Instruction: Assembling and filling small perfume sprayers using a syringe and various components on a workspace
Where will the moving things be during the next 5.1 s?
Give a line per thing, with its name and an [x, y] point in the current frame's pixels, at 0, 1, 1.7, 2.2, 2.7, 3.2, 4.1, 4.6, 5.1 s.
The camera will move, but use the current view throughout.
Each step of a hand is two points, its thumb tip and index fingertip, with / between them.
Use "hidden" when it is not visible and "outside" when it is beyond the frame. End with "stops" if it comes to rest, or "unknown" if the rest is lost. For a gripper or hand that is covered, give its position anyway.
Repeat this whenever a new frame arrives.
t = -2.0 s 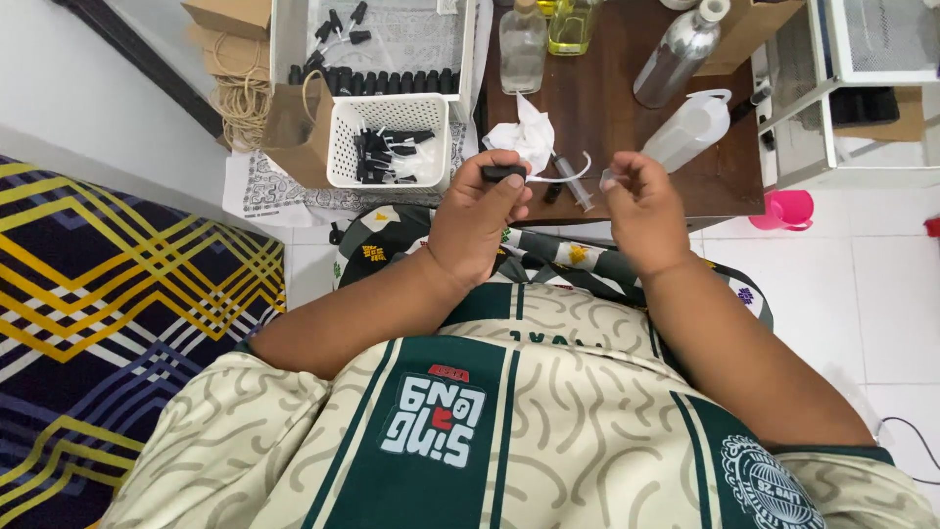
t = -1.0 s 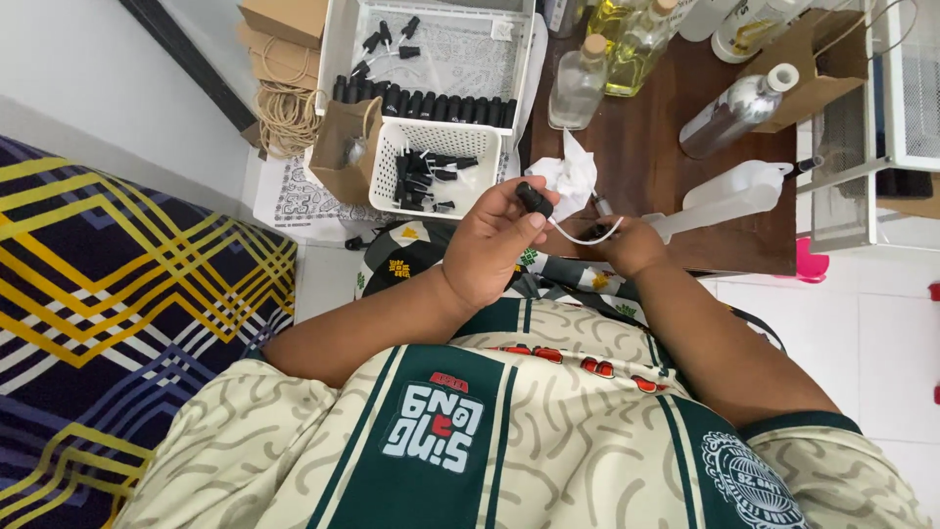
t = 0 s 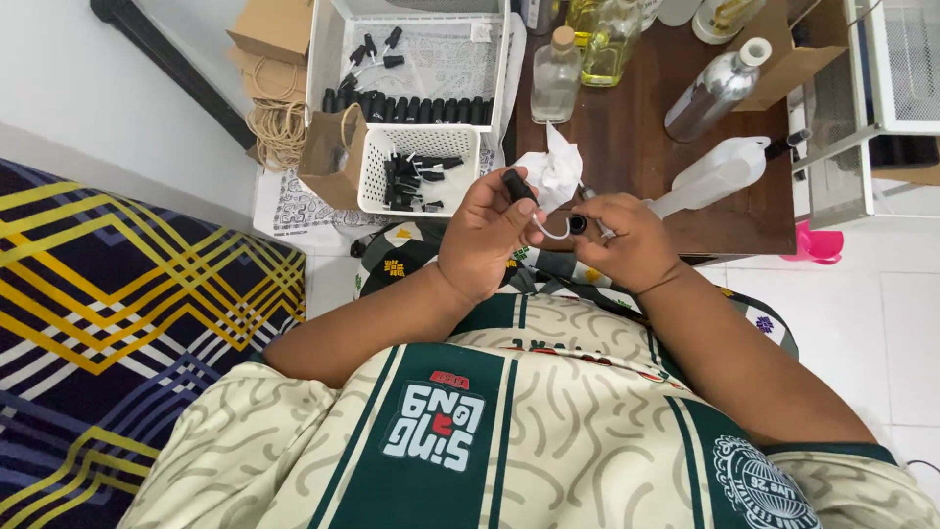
black spray pump head with dip tube: [519, 187] [544, 204] [563, 221] [569, 226] [576, 225] [586, 232] [575, 226] [562, 231] [568, 241]
slim black perfume bottle: [579, 225] [578, 239] [598, 255] [611, 254] [619, 255] [627, 263] [617, 260] stops
left hand: [525, 203]/[523, 173] [555, 219]/[551, 189] [559, 232]/[570, 210] [570, 234]/[583, 215] [579, 239]/[588, 215] [586, 243]/[602, 225] [574, 234]/[578, 213] [577, 228]/[565, 225] [557, 216]/[561, 258]
right hand: [573, 236]/[575, 208] [565, 247]/[566, 220] [576, 257]/[601, 233] [595, 239]/[590, 221] [607, 246]/[601, 225] [614, 240]/[596, 227] [578, 277]/[592, 225] [592, 259]/[607, 232] [589, 259]/[599, 233]

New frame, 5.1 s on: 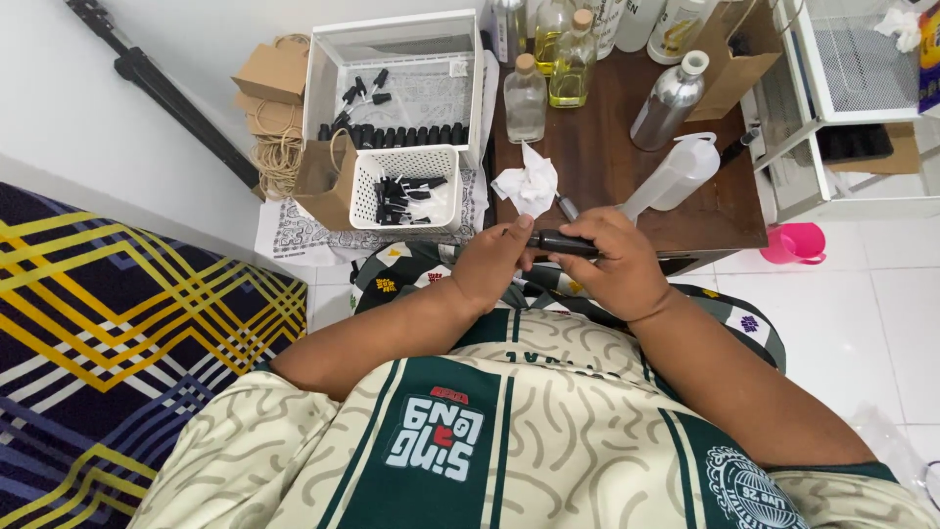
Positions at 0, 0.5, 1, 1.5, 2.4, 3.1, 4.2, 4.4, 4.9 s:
black spray pump head with dip tube: [538, 240] [522, 254] [531, 233] [541, 225] [642, 197] [621, 210] [612, 210] [614, 216] [638, 210]
slim black perfume bottle: [573, 247] [566, 261] [571, 242] [582, 237] [610, 225] [596, 239] [585, 241] [587, 245] [611, 239]
left hand: [525, 216]/[533, 257] [532, 229]/[539, 246] [512, 210]/[519, 236] [522, 217]/[525, 216] [539, 249]/[543, 238] [528, 257]/[532, 256] [497, 274]/[502, 273] [491, 281]/[497, 282] [491, 307]/[496, 304]
right hand: [556, 252]/[561, 225] [550, 270]/[553, 251] [555, 251]/[561, 220] [565, 245]/[570, 220] [673, 186]/[619, 200] [637, 186]/[603, 219] [631, 191]/[594, 221] [633, 196]/[596, 226] [663, 192]/[622, 213]

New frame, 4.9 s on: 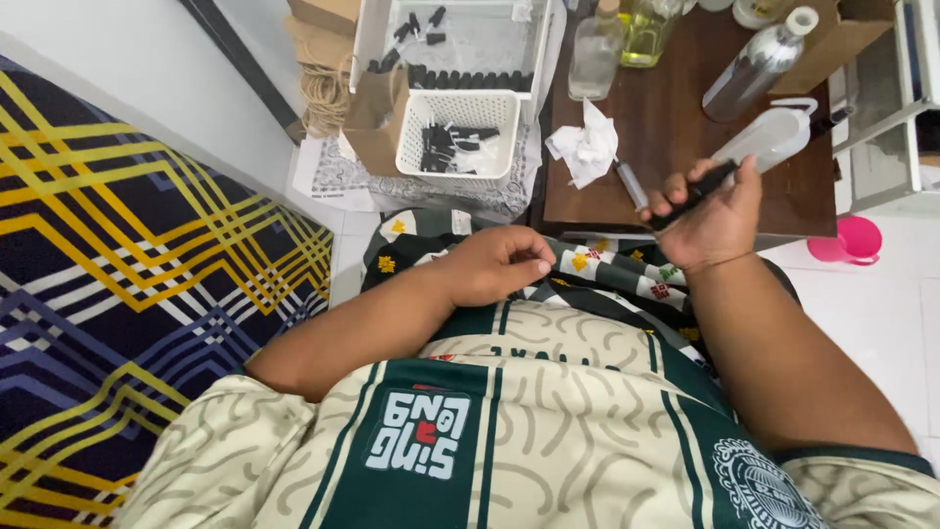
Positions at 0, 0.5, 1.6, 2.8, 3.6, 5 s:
black spray pump head with dip tube: [717, 176] [674, 180] [655, 183] [647, 220] [861, 193] [827, 148]
slim black perfume bottle: [680, 206] [657, 211] [644, 209] [641, 241] [811, 202] [808, 157]
small clear sprayer cap: hidden hidden hidden [658, 210] [885, 188] [837, 145]
left hand: [547, 263]/[551, 261] [500, 253]/[488, 235] [457, 165]/[454, 159] [665, 218]/[669, 212] [485, 192]/[486, 181] [469, 181]/[468, 176]
right hand: [751, 158]/[698, 178] [658, 187]/[661, 176] [643, 205]/[637, 180] [643, 214]/[621, 217] [811, 213]/[837, 186] [784, 154]/[813, 144]

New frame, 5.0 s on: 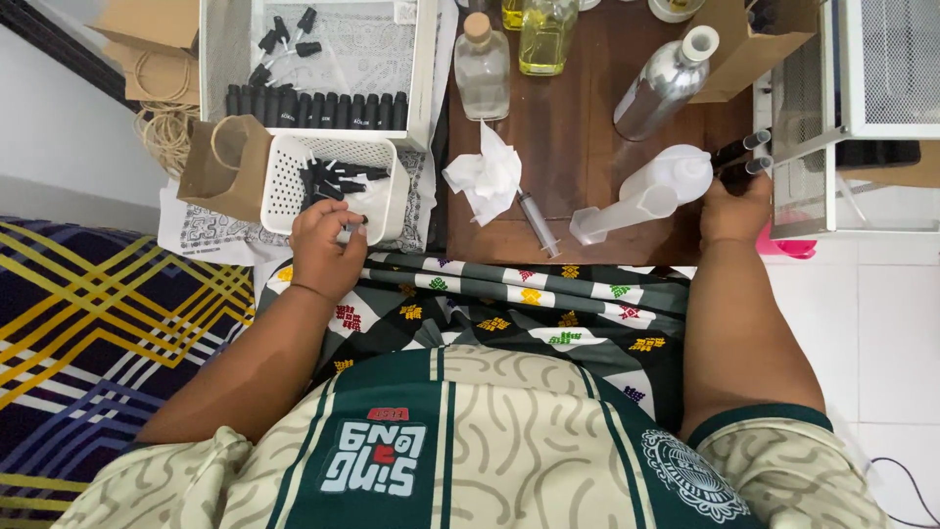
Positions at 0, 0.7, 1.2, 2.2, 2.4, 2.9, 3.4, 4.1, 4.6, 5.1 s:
plastic measuring cylinder: [624, 215] [624, 215] [624, 215] [624, 215] [624, 215] [624, 215] [624, 215] [624, 215] [624, 215] [602, 188]
left hand: [360, 230]/[359, 224] [357, 231]/[358, 227] [359, 228]/[358, 221] [357, 226]/[358, 223] [359, 226]/[359, 220] [357, 229]/[357, 224] [358, 227]/[358, 224] [343, 228]/[348, 247] [315, 221]/[282, 190] [344, 233]/[304, 194]
right hand: [708, 172]/[739, 161] [714, 155]/[741, 154] [724, 158]/[748, 144] [716, 177]/[737, 156] [724, 185]/[736, 171] [718, 177]/[741, 162] [713, 173]/[738, 163] [705, 201]/[709, 218] [776, 202]/[753, 163] [616, 168]/[650, 129]

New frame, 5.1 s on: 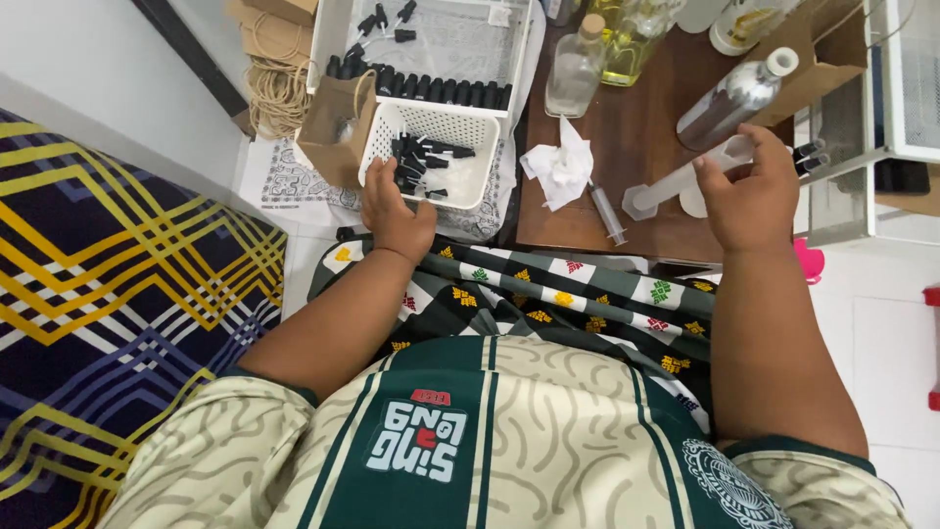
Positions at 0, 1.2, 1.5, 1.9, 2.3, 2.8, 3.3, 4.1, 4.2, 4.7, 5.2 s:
plastic measuring cylinder: [687, 176] [653, 131] stops
left hand: [425, 203]/[395, 162] [425, 195]/[410, 161] [428, 204]/[415, 169] [431, 208]/[418, 176] [437, 209]/[422, 180] [387, 178]/[398, 179] [444, 204]/[489, 205] [392, 184]/[440, 215] [389, 187]/[432, 225] [387, 177]/[430, 204] [400, 178]/[449, 201]
right hand: [702, 160]/[739, 126] [604, 212]/[627, 201] [600, 226]/[620, 220] [605, 227]/[619, 210] [602, 252]/[619, 218] [618, 242]/[625, 228] [623, 231]/[636, 220] [627, 212]/[633, 216] [628, 206]/[630, 203] [746, 68]/[775, 58] [755, 70]/[783, 77]

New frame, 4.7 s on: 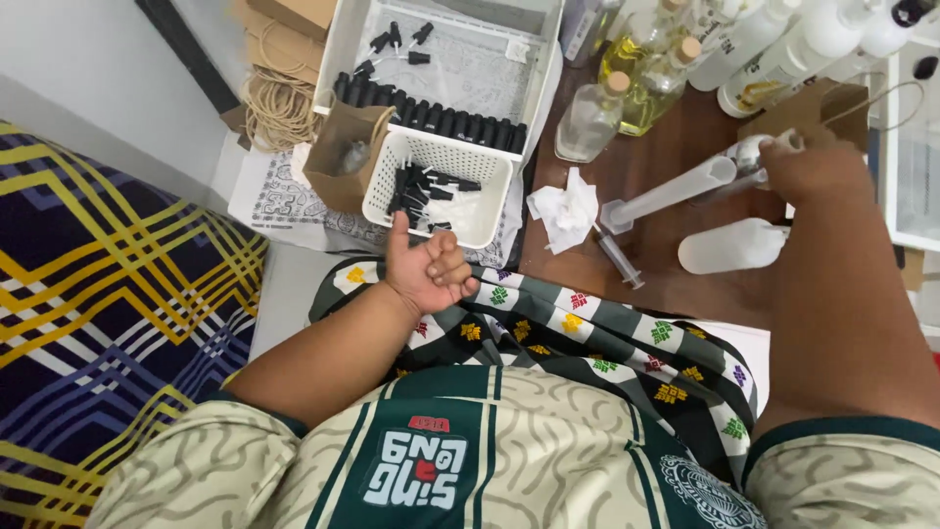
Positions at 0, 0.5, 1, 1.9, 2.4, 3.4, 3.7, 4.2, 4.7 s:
silver aluminium bottle: [746, 162] [746, 162] [874, 201] [594, 248] [614, 263] [601, 259] stops
left hand: [402, 213]/[446, 248] [414, 214]/[465, 245] [438, 216]/[484, 250] [535, 278]/[544, 265] [627, 284]/[647, 255] [634, 288]/[627, 249] [629, 261]/[619, 228] [633, 269]/[635, 226] [634, 258]/[618, 233]
right hand: [767, 144]/[792, 135] [769, 142]/[794, 151] [887, 232]/outside [586, 253]/[611, 225] [585, 284]/[602, 232] stops

